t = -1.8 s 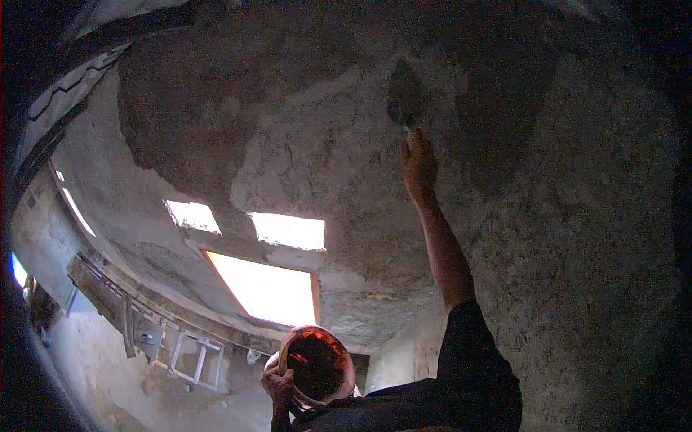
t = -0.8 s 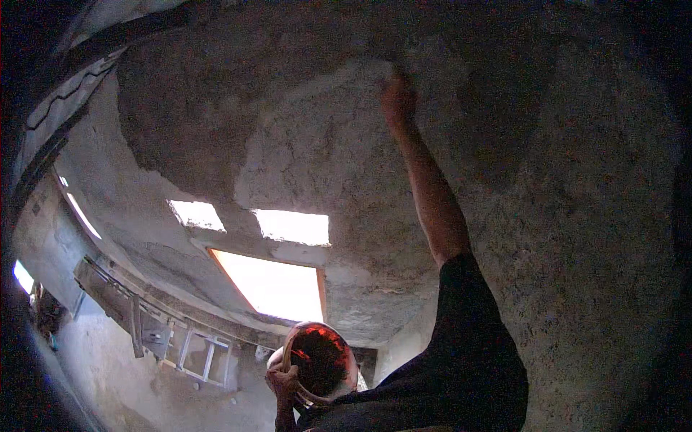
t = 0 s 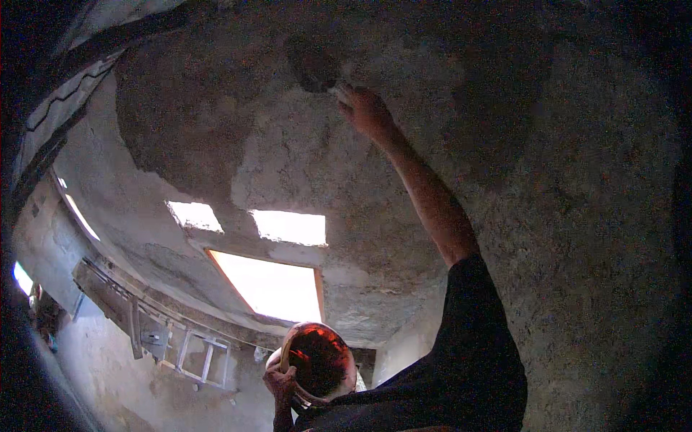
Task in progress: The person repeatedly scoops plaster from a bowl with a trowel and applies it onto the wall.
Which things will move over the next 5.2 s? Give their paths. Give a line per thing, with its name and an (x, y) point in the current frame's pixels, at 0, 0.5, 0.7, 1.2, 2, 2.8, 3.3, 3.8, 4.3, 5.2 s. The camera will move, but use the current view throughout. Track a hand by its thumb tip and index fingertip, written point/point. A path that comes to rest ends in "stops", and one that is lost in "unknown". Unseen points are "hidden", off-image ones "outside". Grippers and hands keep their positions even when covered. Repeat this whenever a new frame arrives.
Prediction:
orange plaster bucket: (315, 364) (313, 363) (313, 364) (320, 362) (326, 348) (336, 340) (327, 330) (321, 340) (323, 351) (316, 357)
pointed metal trowel: (317, 70) (421, 65) (367, 85) (330, 66) (371, 339) (332, 352) (329, 349) (355, 288) (400, 89) (412, 50)
left hand: (293, 369)/(288, 367) (294, 375)/(285, 364) (295, 375)/(284, 365) (294, 373)/(283, 368) (295, 353)/(287, 352) (309, 338)/(306, 337) (276, 327)/(268, 331) (289, 347)/(278, 347) (291, 359)/(281, 358) (297, 368)/(274, 358)
right hand: (345, 103)/(351, 83) (411, 101)/(425, 88) (386, 120)/(396, 104) (348, 101)/(358, 84) (398, 352)/(401, 341) (356, 358)/(355, 348) (389, 359)/(382, 355) (390, 320)/(379, 317) (405, 144)/(419, 126) (404, 89)/(415, 73)

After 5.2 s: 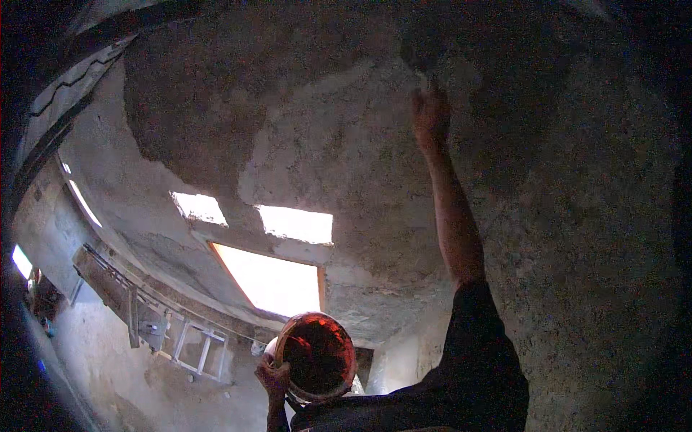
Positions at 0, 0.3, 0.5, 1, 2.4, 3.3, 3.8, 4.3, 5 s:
pointed metal trowel: (422, 52) (368, 52) (378, 51) (402, 81) (396, 47) (411, 55) (405, 46) (407, 50) (328, 75)
left hand: (294, 367)/(271, 356) (293, 368)/(270, 357) (292, 369)/(276, 361) (288, 369)/(276, 368) stops
right hand: (412, 91)/(424, 75) (375, 90)/(385, 75) (385, 92)/(395, 76) (400, 123)/(413, 104) (397, 91)/(409, 74) (409, 101)/(420, 83) (405, 90)/(416, 71) (408, 93)/(419, 79) (341, 119)/(345, 97)

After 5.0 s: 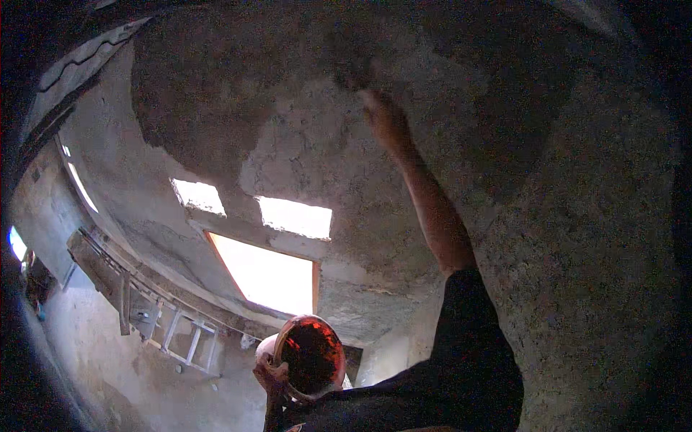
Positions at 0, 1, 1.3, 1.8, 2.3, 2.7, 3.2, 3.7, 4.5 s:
orange plaster bucket: (306, 357) (318, 341) (325, 340) (333, 336) (334, 332) (333, 325) (334, 328) (331, 323) (312, 342)
pointed metal trowel: (351, 67) (356, 358) (357, 358) (341, 348) (329, 357) (322, 345) (327, 343) (360, 303) (433, 75)
left hand: (284, 364)/(274, 361) (290, 344)/(284, 341) (298, 335)/(291, 335) (295, 333)/(286, 335) (295, 333)/(284, 332) (287, 327)/(278, 326) (284, 327)/(276, 329) (294, 328)/(283, 328) (281, 351)/(269, 350)
right hand: (361, 111)/(366, 90) (377, 379)/(381, 370) (378, 376)/(384, 365) (372, 360)/(368, 350) (379, 346)/(360, 349) (371, 338)/(357, 347) (362, 365)/(358, 368) (395, 339)/(385, 339) (426, 126)/(446, 114)

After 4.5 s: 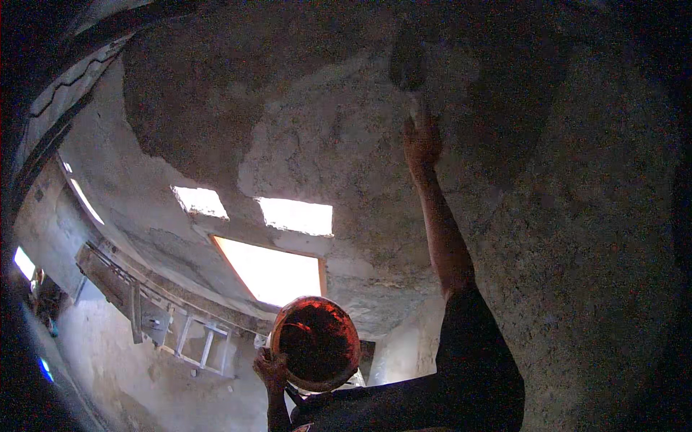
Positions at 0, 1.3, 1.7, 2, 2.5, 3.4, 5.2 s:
orange plaster bucket: (314, 343) (315, 347) (313, 350) (314, 350) (318, 346) (319, 350) (317, 329)
pointed metal trowel: (409, 68) (433, 78) (427, 62) (373, 71) (370, 50) (384, 66) (364, 317)
left hand: (284, 355)/(272, 355) (286, 361)/(275, 361) (283, 363)/(276, 363) (284, 363)/(275, 363) (288, 358)/(278, 355) (286, 361)/(278, 358) (278, 340)/(271, 342)
right hand: (406, 121)/(426, 106) (421, 123)/(437, 104) (411, 105)/(429, 87) (374, 126)/(383, 104) (380, 94)/(391, 74) (387, 119)/(395, 95) (394, 328)/(396, 318)

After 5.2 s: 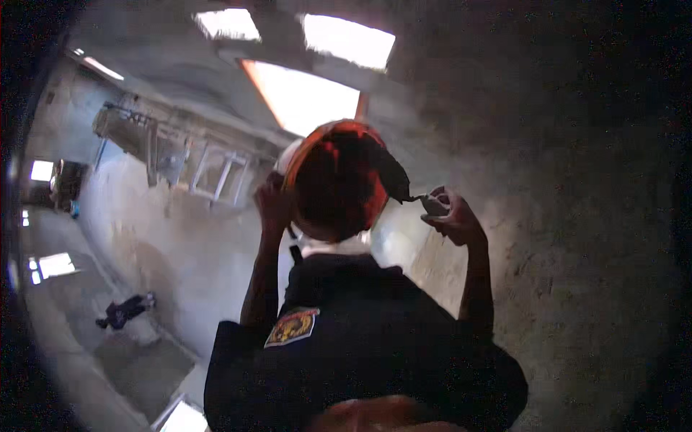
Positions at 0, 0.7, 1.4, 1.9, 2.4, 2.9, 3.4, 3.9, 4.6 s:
orange plaster bucket: (335, 180) (356, 184) (354, 178) (336, 180) (324, 202) (321, 204) (320, 211) stops
pointed metal trowel: (394, 179) (349, 196) (331, 191) (389, 168) (552, 12) outside outside outside outside
left hand: (287, 188)/(279, 190) (308, 177)/(296, 175) (284, 164)/(272, 166) (288, 184)/(276, 195) (291, 208)/(280, 203) (288, 212)/(275, 208) (286, 219)/(276, 217) stops
right hand: (423, 204)/(428, 193) (380, 208)/(377, 197) (377, 212)/(374, 212) (420, 222)/(411, 212) (525, 71)/(545, 66) (521, 5)/(546, 7) (516, 29)/(538, 29) outside outside

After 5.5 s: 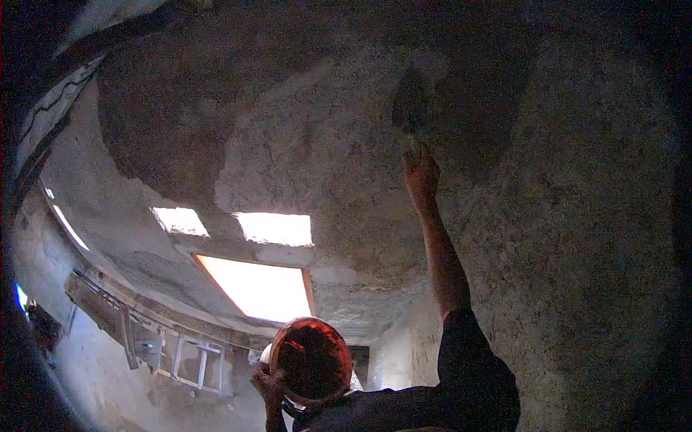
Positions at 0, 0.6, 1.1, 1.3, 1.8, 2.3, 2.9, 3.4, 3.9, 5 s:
orange plaster bucket: (309, 361) (313, 362) (310, 362) (309, 364) (310, 363) (308, 364) (311, 362) (302, 360) (308, 343) (314, 338)
pointed metal trowel: (410, 108) (431, 76) (309, 63) (328, 58) (311, 66) (444, 76) (441, 89) (369, 308) (344, 348) (308, 348)
left hand: (282, 372)/(271, 368) (287, 372)/(274, 371) (282, 374)/(272, 370) (282, 375)/(271, 374) (283, 374)/(272, 371) (282, 377)/(272, 372) (288, 369)/(277, 365) (278, 366)/(272, 366) (273, 354)/(264, 354) (270, 340)/(253, 345)
right hand: (406, 152)/(422, 141) (422, 111)/(434, 99) (324, 103)/(335, 87) (334, 105)/(344, 91) (331, 103)/(341, 91) (440, 108)/(450, 101) (427, 122)/(444, 112) (396, 326)/(401, 312) (375, 362)/(378, 357) (355, 343)/(355, 347)

